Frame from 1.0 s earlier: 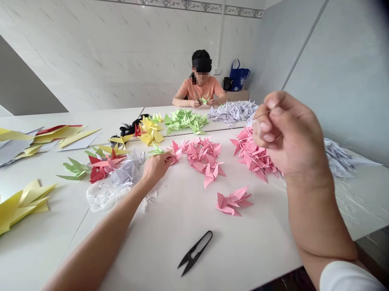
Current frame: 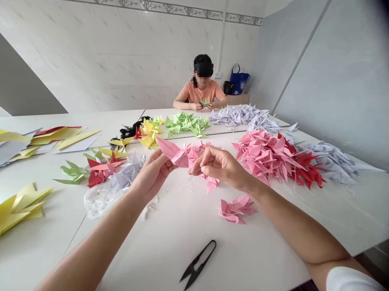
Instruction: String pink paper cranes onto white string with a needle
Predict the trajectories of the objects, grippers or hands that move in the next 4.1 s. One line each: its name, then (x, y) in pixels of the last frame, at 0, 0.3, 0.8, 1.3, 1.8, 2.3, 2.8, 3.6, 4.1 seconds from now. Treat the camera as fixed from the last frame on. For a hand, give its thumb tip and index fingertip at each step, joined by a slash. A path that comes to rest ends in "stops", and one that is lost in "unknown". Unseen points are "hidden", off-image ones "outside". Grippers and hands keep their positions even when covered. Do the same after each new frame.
needle with white string: (193, 175) (192, 175) (199, 159) (194, 160) (198, 162) (195, 164) (196, 163) hidden hidden
pink paper crane: (174, 154) (176, 153) (178, 153) (173, 153) (176, 156) (179, 158) (180, 158) (189, 159) (191, 159)
left hand: (177, 152)/(180, 153) (179, 152)/(181, 154) (180, 155)/(182, 153) (179, 156)/(174, 140) (182, 158)/(177, 157) (183, 155)/(178, 155) (183, 159)/(175, 155) (188, 164)/(183, 156) (186, 165)/(186, 156)
right hand: (200, 170)/(207, 168) (197, 172)/(204, 170) (200, 162)/(199, 157) (197, 168)/(194, 154) (200, 166)/(202, 172) (197, 170)/(196, 173) (201, 170)/(201, 171) (198, 165)/(203, 170) (204, 161)/(204, 163)

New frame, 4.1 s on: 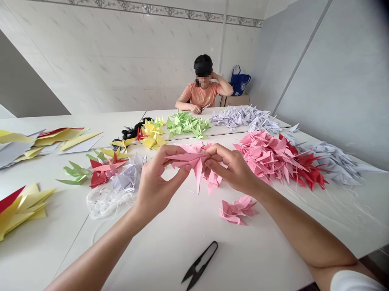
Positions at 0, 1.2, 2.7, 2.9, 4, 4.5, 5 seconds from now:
needle with white string: hidden hidden hidden (97, 128) (184, 164) (187, 166) hidden
pink paper crane: (193, 160) (194, 162) hidden (182, 214) stops
pink paper crane: (213, 182) (213, 182) (213, 177) (214, 177) (205, 157) (202, 159) (194, 165)
left hand: (188, 166)/(188, 157) (188, 167)/(192, 165) unknown
right hand: (206, 162)/(206, 164) (204, 170)/(199, 167) (217, 170)/(217, 171) (219, 172)/(221, 172) (208, 155)/(209, 159) (204, 157)/(206, 162) (206, 162)/(208, 167)

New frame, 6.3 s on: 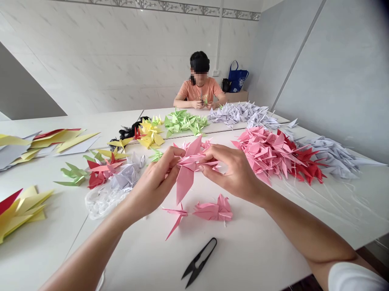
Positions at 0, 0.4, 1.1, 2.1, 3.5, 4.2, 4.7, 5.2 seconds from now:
needle with white string: hidden hidden (217, 149) (340, 78) (321, 103) (213, 168) (226, 143) (221, 156)
bunch of strung pink cranes: (215, 210) (215, 210) (215, 210) (230, 206) (241, 209) stops
pink paper crane: (180, 213) (180, 213) (180, 213) (238, 196) (251, 203) hidden hidden hidden
pink paper crane: (190, 163) (191, 163) (189, 169) (253, 192) (261, 211) stops
pink paper crane: hidden hidden hidden (173, 168) (182, 160) (184, 168) (184, 160) (180, 160)
right hand: (203, 165)/(204, 170) (202, 165)/(203, 168) (224, 142)/(230, 148) (367, 78)/(357, 89) (319, 90)/(318, 98) (208, 174)/(212, 163) (221, 146)/(225, 150) (222, 157)/(223, 159)

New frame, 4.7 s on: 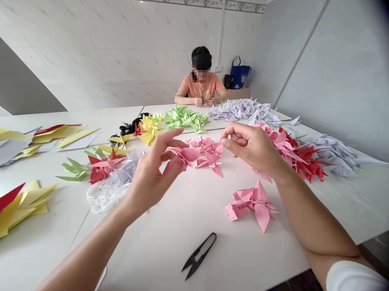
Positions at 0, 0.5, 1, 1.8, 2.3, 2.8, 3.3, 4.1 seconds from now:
needle with white string: (227, 139) (221, 153) (221, 156) (230, 139) (213, 147) (208, 158) (207, 164) (198, 167)
pink paper crane: (184, 156) (180, 156) (182, 162) (190, 161) (198, 155) (194, 156) (190, 156) (178, 156)
left hand: (181, 160)/(183, 132) (175, 160)/(179, 147) (177, 168)/(183, 158) (181, 164)/(187, 162) (190, 163)/(196, 145) (184, 154)/(196, 160) (193, 160)/(186, 150) (187, 163)/(187, 158)
right hand: (222, 142)/(225, 146) (222, 153)/(224, 156) (221, 156)/(225, 156) (229, 139)/(230, 145) (209, 147)/(224, 157) (205, 150)/(219, 160) (208, 162)/(213, 165) (204, 166)/(204, 170)

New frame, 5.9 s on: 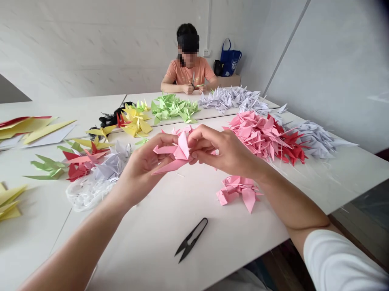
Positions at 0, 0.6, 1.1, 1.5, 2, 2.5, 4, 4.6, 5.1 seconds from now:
pink paper crane: (178, 153) (180, 160) (183, 161) (184, 161) (184, 163) (183, 167) (181, 160) (177, 167) (175, 170)
left hand: (185, 160)/(185, 150) (187, 164)/(187, 155) (175, 156)/(181, 155) (173, 158)/(179, 152) (170, 160)/(174, 159) (166, 166)/(176, 161) (178, 164)/(168, 159) (164, 168)/(169, 165) (170, 171)/(170, 167)
right hand: (192, 155)/(191, 153) (193, 157)/(199, 161) (190, 163)/(193, 162) (189, 168)/(187, 163) (187, 169)/(188, 165) (185, 171)/(186, 167) (181, 168)/(182, 167) (181, 170)/(186, 170) (180, 172)/(185, 175)

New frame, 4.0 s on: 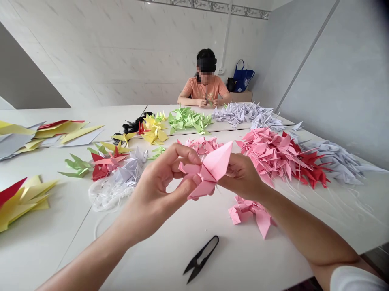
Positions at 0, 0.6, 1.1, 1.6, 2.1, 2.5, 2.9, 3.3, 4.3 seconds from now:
bunch of strung pink cranes: (243, 211) (243, 211) (243, 211) (243, 211) (243, 211) (243, 211) (243, 211) (243, 211) (225, 198)
pink paper crane: (263, 218) (263, 218) (263, 218) (263, 218) (263, 218) (263, 218) (263, 218) (263, 218) (236, 198)
pink paper crane: (207, 172) (203, 178) (201, 181) (199, 181) (200, 179) (199, 174) (199, 172) (198, 169) (203, 166)
left hand: (208, 176)/(198, 170) (192, 178)/(199, 176) (198, 182)/(201, 178) (196, 184)/(197, 179) (186, 179)/(197, 177) (186, 178)/(193, 173) (184, 174)/(192, 171) (184, 171)/(193, 169) (184, 168)/(191, 164)
right hand: (204, 180)/(204, 178) (205, 181)/(210, 182) (204, 184)/(209, 186) (206, 181)/(211, 196) (202, 181)/(201, 180) (201, 175)/(203, 165) (199, 171)/(203, 165) (200, 171)/(203, 164) (235, 167)/(239, 170)

